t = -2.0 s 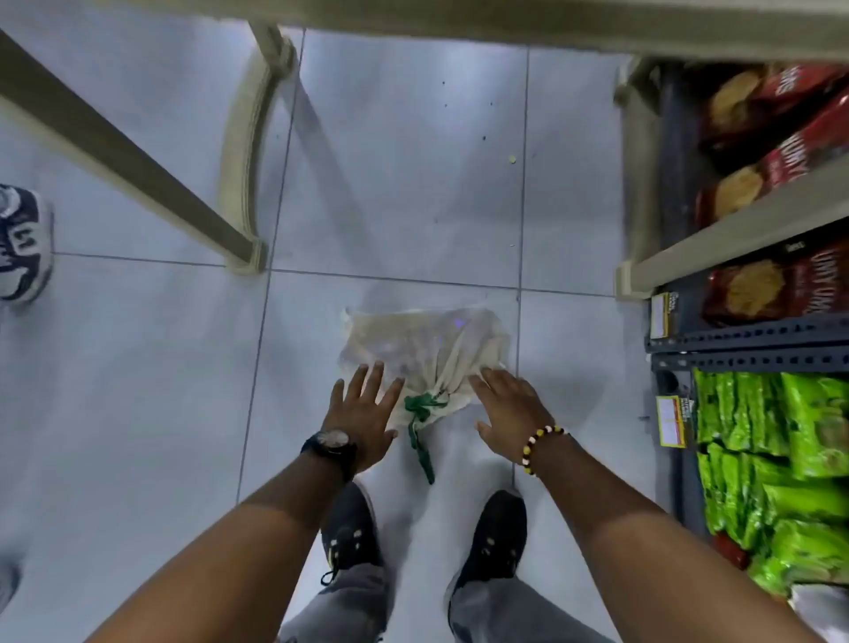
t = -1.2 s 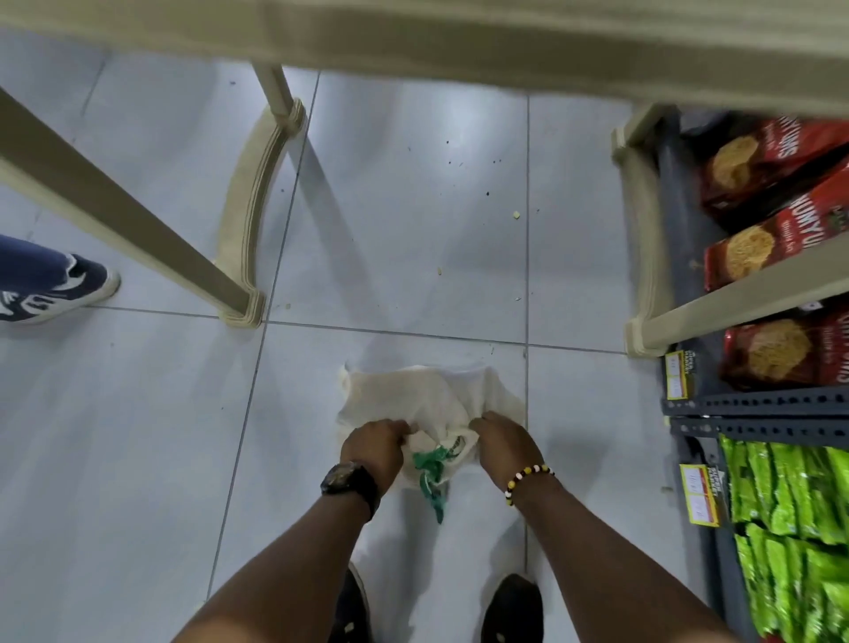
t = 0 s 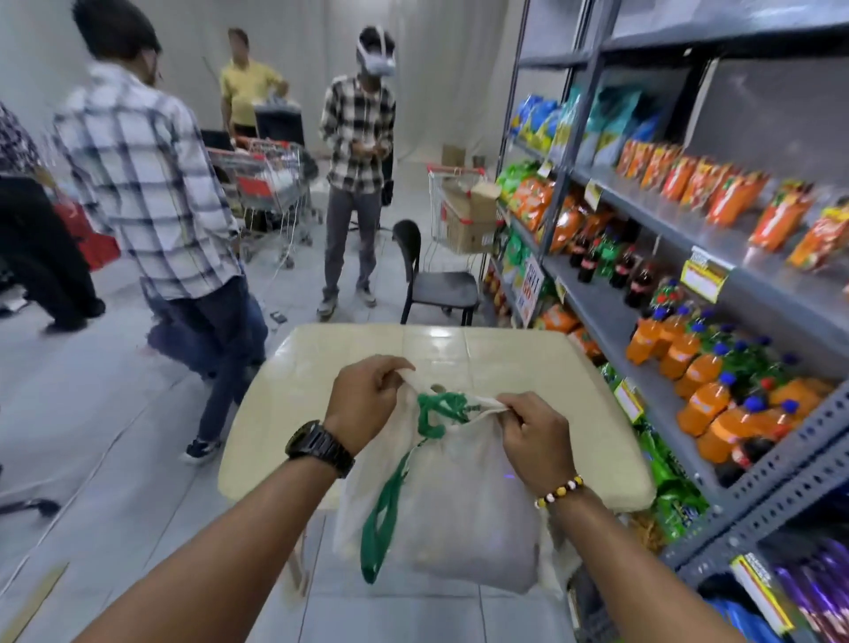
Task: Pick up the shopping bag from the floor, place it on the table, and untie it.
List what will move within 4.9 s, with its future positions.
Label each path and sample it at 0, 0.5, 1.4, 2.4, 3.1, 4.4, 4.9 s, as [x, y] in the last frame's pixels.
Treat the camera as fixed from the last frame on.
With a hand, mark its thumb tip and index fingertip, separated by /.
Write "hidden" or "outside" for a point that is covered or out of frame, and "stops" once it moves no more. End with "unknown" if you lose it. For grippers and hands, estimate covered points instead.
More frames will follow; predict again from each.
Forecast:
white cloth shopping bag with green handles: [447, 493] [460, 397] [464, 396] [467, 393] [472, 392] [465, 381] [462, 386]
left hand: [392, 381]/[409, 371] [415, 315]/[429, 311] [423, 365]/[431, 365] [440, 355]/[446, 355] [468, 367]/[462, 366] [473, 372]/[466, 383] [481, 395]/[479, 401]
right hand: [510, 419]/[496, 404] [510, 341]/[498, 332] [504, 375]/[494, 373] [502, 357]/[499, 361] [500, 364]/[490, 363] [501, 366]/[502, 362] [497, 380]/[507, 383]

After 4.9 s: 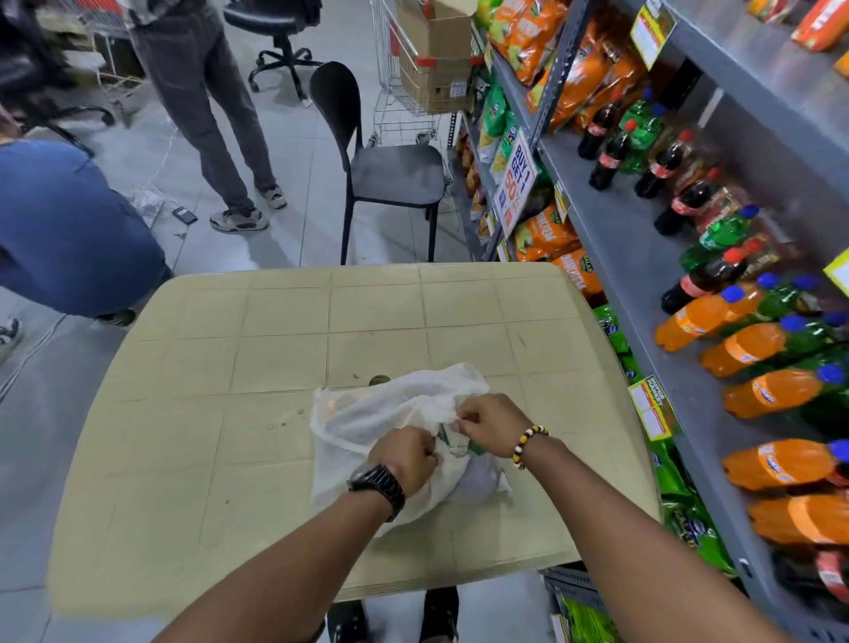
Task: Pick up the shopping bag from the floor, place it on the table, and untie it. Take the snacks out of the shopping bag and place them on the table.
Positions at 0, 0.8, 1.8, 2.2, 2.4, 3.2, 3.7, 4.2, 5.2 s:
white cloth shopping bag with green handles: [405, 437] [415, 451] [408, 450] [424, 451] [437, 445] [415, 454] [407, 435] [402, 437] [384, 421]
left hand: [436, 453]/[432, 462] [421, 457]/[420, 429] [437, 451]/[448, 428] [452, 437]/[454, 427] [448, 462]/[440, 452] [326, 492]/[334, 463] [292, 447]/[318, 384] [253, 466]/[280, 384] [269, 405]/[252, 319]
right hand: [462, 426]/[478, 436] [500, 449]/[494, 443] [488, 451]/[490, 456] [560, 424]/[557, 431] [610, 421]/[608, 427] [522, 474]/[512, 476] [500, 481]/[483, 467] [530, 431]/[499, 405] [487, 386]/[457, 332]

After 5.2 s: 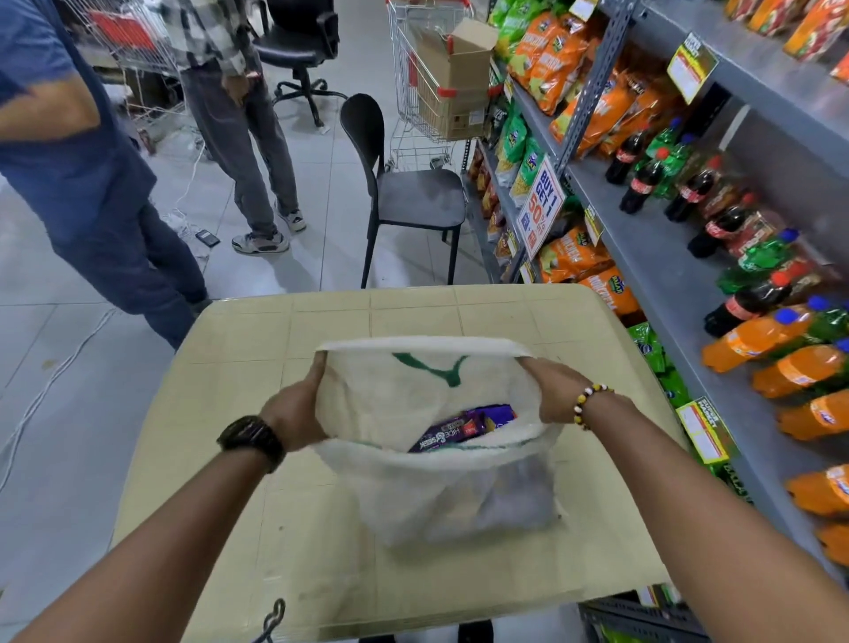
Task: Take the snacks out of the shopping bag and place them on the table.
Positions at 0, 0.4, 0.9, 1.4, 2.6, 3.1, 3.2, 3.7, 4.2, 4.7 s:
white cloth shopping bag with green handles: [438, 444] [448, 469] [446, 476] [444, 466] [425, 470] stops
slim purple Hide & Seek biscuit pack: [458, 428] [458, 428] [458, 428] [458, 428] [415, 439] [442, 440] [438, 424] [337, 374] [325, 386] [333, 386]
left hand: [337, 429]/[320, 345] [404, 470]/[410, 441] [405, 560]/[402, 550] [376, 494]/[339, 438] [301, 474]/[280, 455] [298, 474]/[279, 449] stops
right hand: [552, 410]/[516, 356] [508, 418]/[516, 424] [539, 503]/[513, 441] [513, 425]/[486, 384] [438, 446]/[429, 421] [476, 450]/[458, 420] [471, 442]/[454, 410] [364, 383]/[354, 360] [346, 390]/[338, 365] [421, 467]/[422, 431]

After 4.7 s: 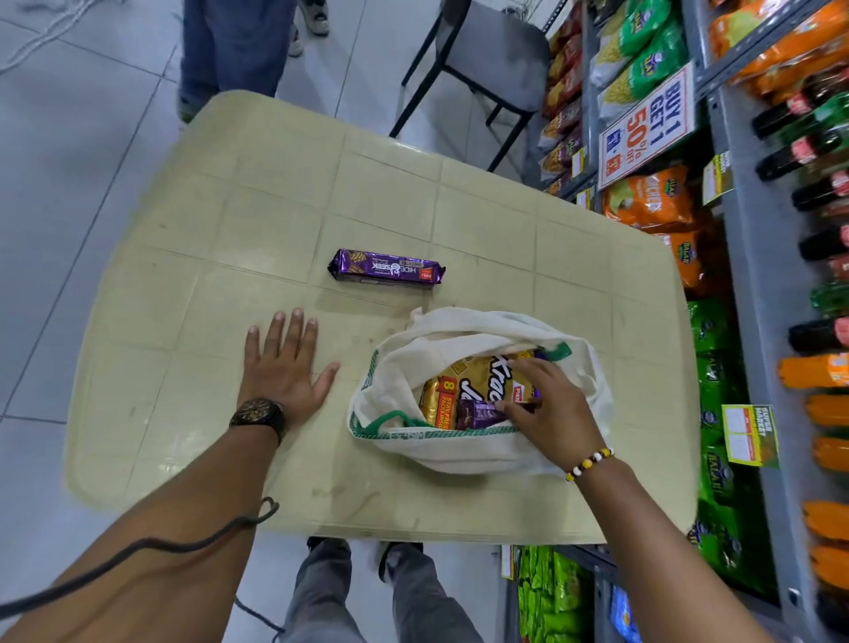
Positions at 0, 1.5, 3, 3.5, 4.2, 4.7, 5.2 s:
white cloth shopping bag with green handles: [478, 394] [478, 394] [495, 401] [502, 414] [514, 420] stops
slim purple Hide & Seek biscuit pack: [488, 414] [513, 224] [544, 286] stops
gold Krack Jack biscuit pack: [471, 390] [471, 390] [471, 390] [471, 390] [483, 409] [496, 461] [311, 394]
left hand: [331, 362]/[307, 322] [330, 366]/[308, 324] [436, 377]/[429, 348] [432, 489]/[445, 472] [454, 424]/[444, 397] [448, 495]/[436, 460] [255, 453]/[246, 415]
right hand: [500, 406]/[509, 365] [511, 239]/[522, 236] [532, 401]/[525, 385] [533, 496]/[529, 501] [519, 424]/[517, 415] [533, 496]/[544, 481] [361, 431]/[371, 406]

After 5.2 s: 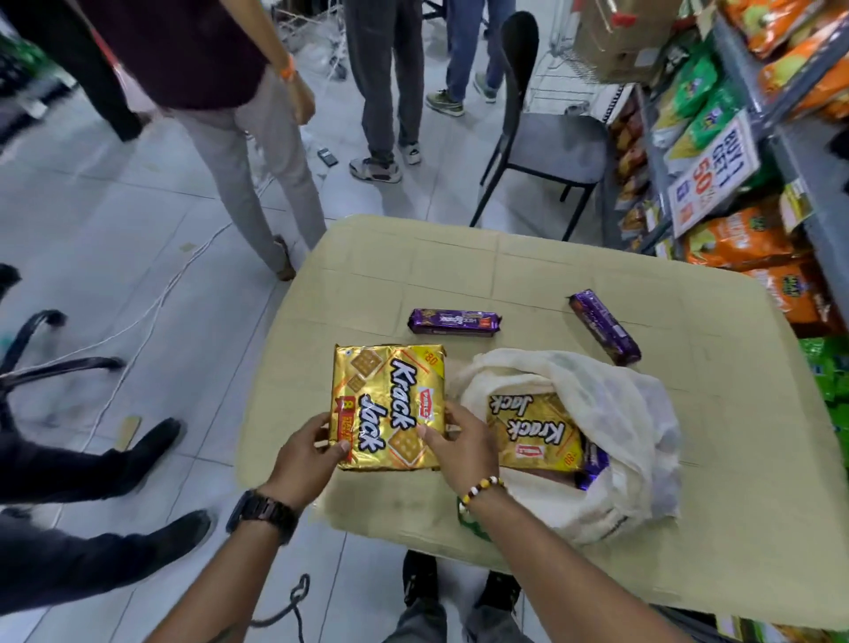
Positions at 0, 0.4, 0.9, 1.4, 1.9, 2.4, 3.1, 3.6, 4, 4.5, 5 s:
white cloth shopping bag with green handles: [568, 444] [568, 444] [565, 443] [580, 435] [600, 443] [592, 440] [605, 445] stops
gold Krack Jack biscuit pack: [387, 406] [363, 415] stops
blue-purple Hide & Seek creme sandwiches pack: [592, 464] [592, 464] [592, 464] [592, 464] [592, 464] [592, 464] [592, 464] [617, 476] [613, 498] [640, 570] [770, 430]
left hand: [347, 444]/[343, 418] [329, 444]/[329, 431] [473, 448]/[477, 413] [507, 423]/[497, 383] [594, 467]/[594, 445] [596, 458]/[589, 408] [599, 419]/[590, 409] [629, 475]/[618, 452] [621, 507]/[598, 473] [663, 631]/[627, 571] [762, 461]/[749, 425]
right hand: [420, 430]/[429, 413] [392, 426]/[400, 417] [514, 429]/[507, 412] [642, 460]/[656, 413] [667, 509]/[687, 451] [701, 424]/[707, 437] [684, 526]/[685, 504] [672, 486]/[667, 466] [656, 519]/[658, 513] [699, 634]/[697, 612] [826, 484]/[838, 467]

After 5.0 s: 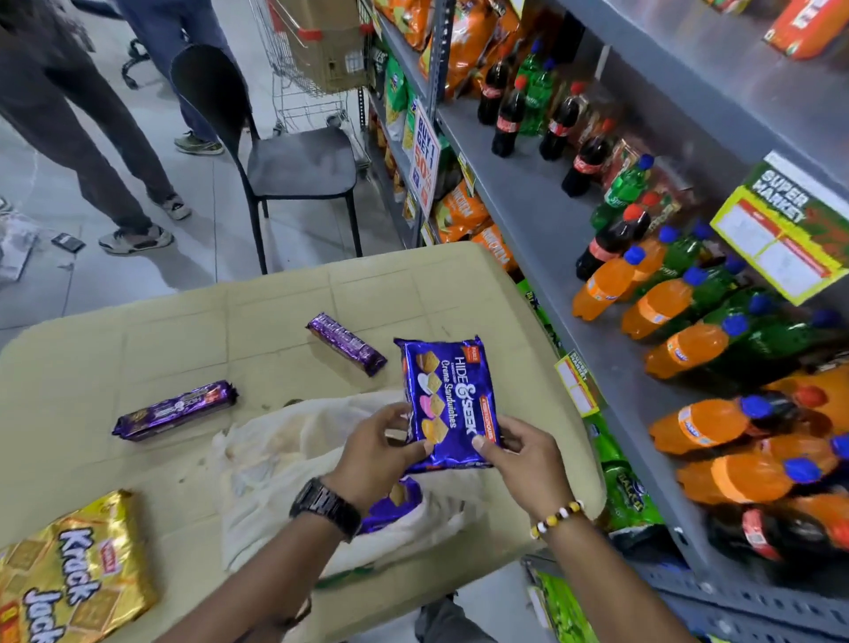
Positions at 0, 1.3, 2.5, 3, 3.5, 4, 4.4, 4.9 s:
blue-purple Hide & Seek creme sandwiches pack: [448, 403] [472, 368] stops
blue-purple Hide & Seek creme sandwiches pack: [393, 504] [393, 504] [393, 504] [392, 500] [395, 523] [399, 577] [480, 526] [543, 473]
left hand: [429, 446]/[418, 412] [318, 523]/[303, 470] [380, 600]/[377, 571] [349, 512]/[345, 508] [377, 529]/[364, 524] outside/[368, 629] [478, 609]/[461, 579] [544, 511]/[529, 489]
right hand: [476, 442]/[475, 425] [420, 479]/[427, 439] [440, 545]/[426, 531] [409, 491]/[411, 485] [399, 525]/[410, 525] outside/[427, 626] [519, 612]/[522, 591] [575, 525]/[578, 513]

